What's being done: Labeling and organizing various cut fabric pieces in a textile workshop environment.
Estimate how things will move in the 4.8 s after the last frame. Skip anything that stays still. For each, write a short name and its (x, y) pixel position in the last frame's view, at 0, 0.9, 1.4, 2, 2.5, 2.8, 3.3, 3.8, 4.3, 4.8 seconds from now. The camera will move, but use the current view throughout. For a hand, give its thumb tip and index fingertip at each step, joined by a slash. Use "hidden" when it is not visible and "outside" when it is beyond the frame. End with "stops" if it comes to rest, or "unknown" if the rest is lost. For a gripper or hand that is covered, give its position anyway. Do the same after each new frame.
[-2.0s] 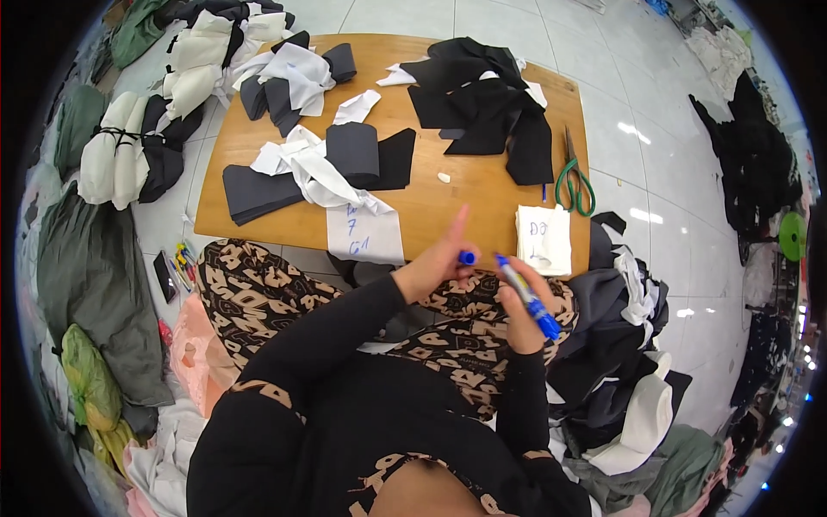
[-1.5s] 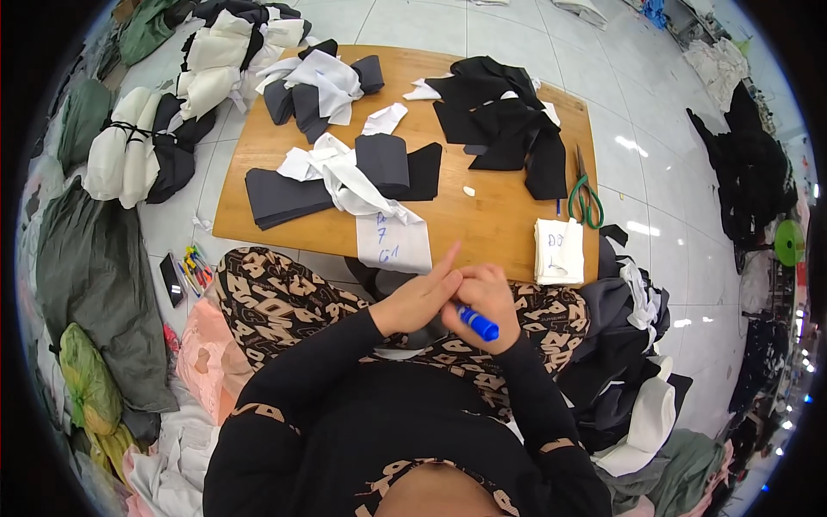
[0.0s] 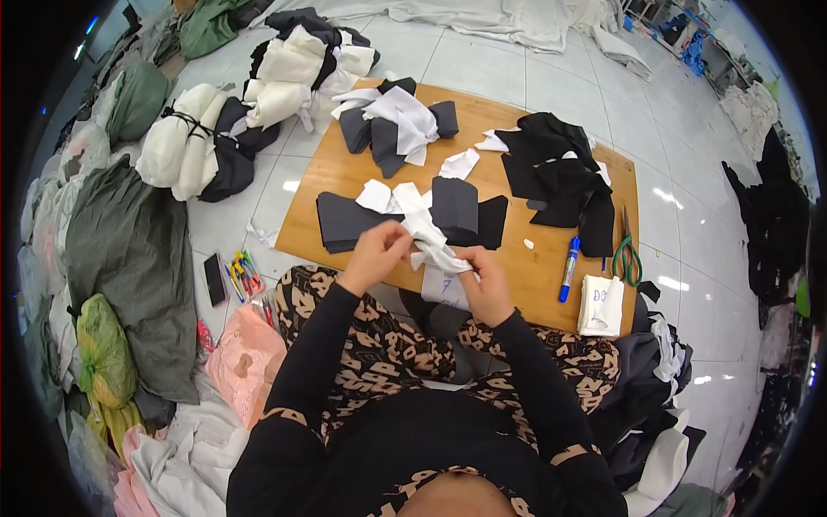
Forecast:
green-handled scissors: (627, 249) (627, 249) (627, 249) (621, 242) (645, 277) (455, 275) (388, 227) (388, 232) (506, 238) (507, 242)
long white fabric strip: (425, 235) (376, 94) (334, 202) (368, 185) (363, 162) (360, 161) (358, 179) (341, 183) (330, 193) (545, 281)
large white tag marked 7 G1: (446, 284) (438, 328) (438, 328) (438, 328) (438, 328) (438, 328) (438, 328) (438, 328) (438, 328) hidden
left hand: (410, 251)/(411, 241) (341, 14)/(346, 16) (287, 207)/(286, 183) (358, 195)/(341, 177) (369, 160)/(367, 147) (353, 155)/(355, 144) (353, 179)/(349, 173) (343, 181)/(338, 177) (327, 179)/(330, 158) (587, 259)/(590, 233)
right hand: (462, 270)/(458, 259) (437, 263)/(440, 239) (587, 274)/(591, 269) (623, 265)/(629, 260) (627, 303)/(626, 280) (466, 282)/(430, 294) (416, 205)/(359, 260) (409, 211)/(373, 263) (500, 255)/(517, 257) (569, 279)/(558, 252)

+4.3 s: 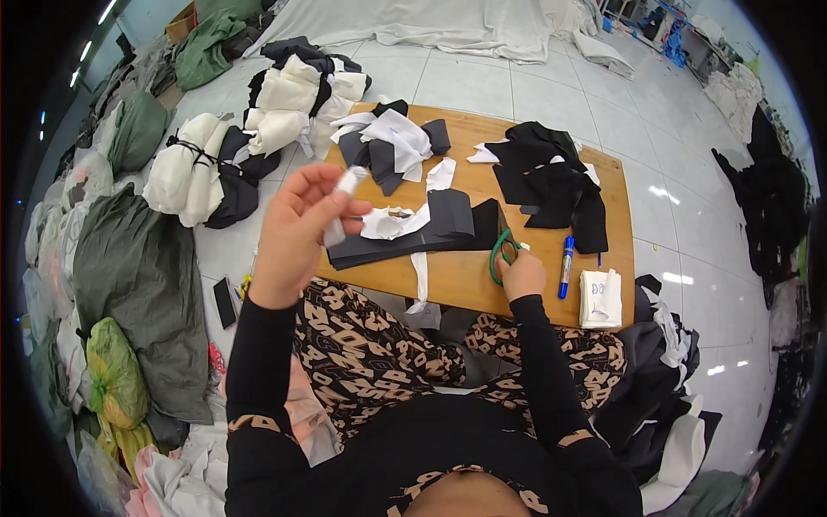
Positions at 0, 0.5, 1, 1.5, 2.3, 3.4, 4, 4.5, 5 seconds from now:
long white fabric strip: (340, 207) (566, 277) (663, 335) (599, 353) (598, 352) (501, 346) (489, 313) (476, 327) (485, 308)
small white label with blue writing: (598, 299) (598, 299) (597, 298) (598, 297) (593, 295) (490, 359) (458, 303) (486, 352) (475, 366)
left hand: (338, 191)/(340, 173) (575, 246)/(576, 223) (597, 276)/(593, 266) (597, 283)/(593, 278) (596, 279)/(594, 275) (486, 336)/(484, 340) (416, 260)/(431, 256) (464, 303)/(480, 305) (479, 311)/(489, 307)
right hand: (500, 259)/(516, 260) (561, 267)/(549, 244) (657, 334)/(651, 332) (599, 312)/(600, 311) (592, 310)/(596, 304) (490, 336)/(504, 331) (523, 334)/(526, 338) (499, 331)/(491, 331) (494, 343)/(482, 336)

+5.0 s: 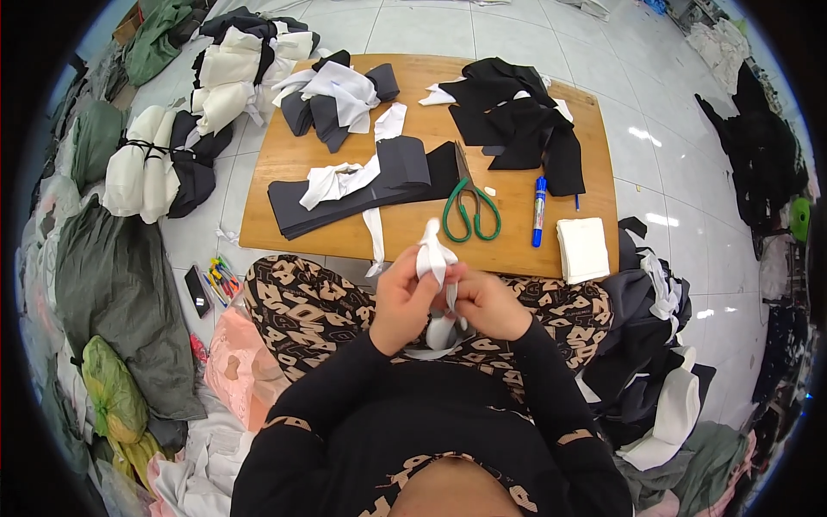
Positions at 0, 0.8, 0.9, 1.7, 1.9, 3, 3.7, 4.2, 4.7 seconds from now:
long white fabric strip: (437, 269) (422, 249) (427, 257) (472, 202) (463, 198) stops
small white label with blue writing: (441, 331) (440, 267) (445, 285) (490, 226) (495, 219) stops
stack of dark gray fabric pieces: (355, 196) (355, 196) (355, 196) (355, 196) (355, 196) (356, 191) (356, 194) (355, 177) (349, 143)
stack of black fabric pieces: (442, 168) (442, 168) (442, 168) (442, 168) (442, 168) (435, 145) hidden hidden hidden
white fabric scrap: (337, 182) (337, 182) (337, 182) (337, 182) (347, 176) (316, 159) stops
left hand: (433, 271)/(444, 266) (342, 223)/(351, 218) (349, 219)/(358, 216) (356, 205)/(342, 188) (343, 197)/(333, 177) (371, 206)/(364, 197) (395, 143)/(388, 140) (366, 163)/(368, 107) (249, 255)/(395, 243)
right hand: (458, 304)/(443, 298) (507, 271)/(507, 288) (521, 270)/(513, 288) (549, 209)/(554, 211) (498, 198)/(513, 175) (430, 157)/(453, 136) (436, 151)/(441, 153) (385, 139)/(388, 122) outside

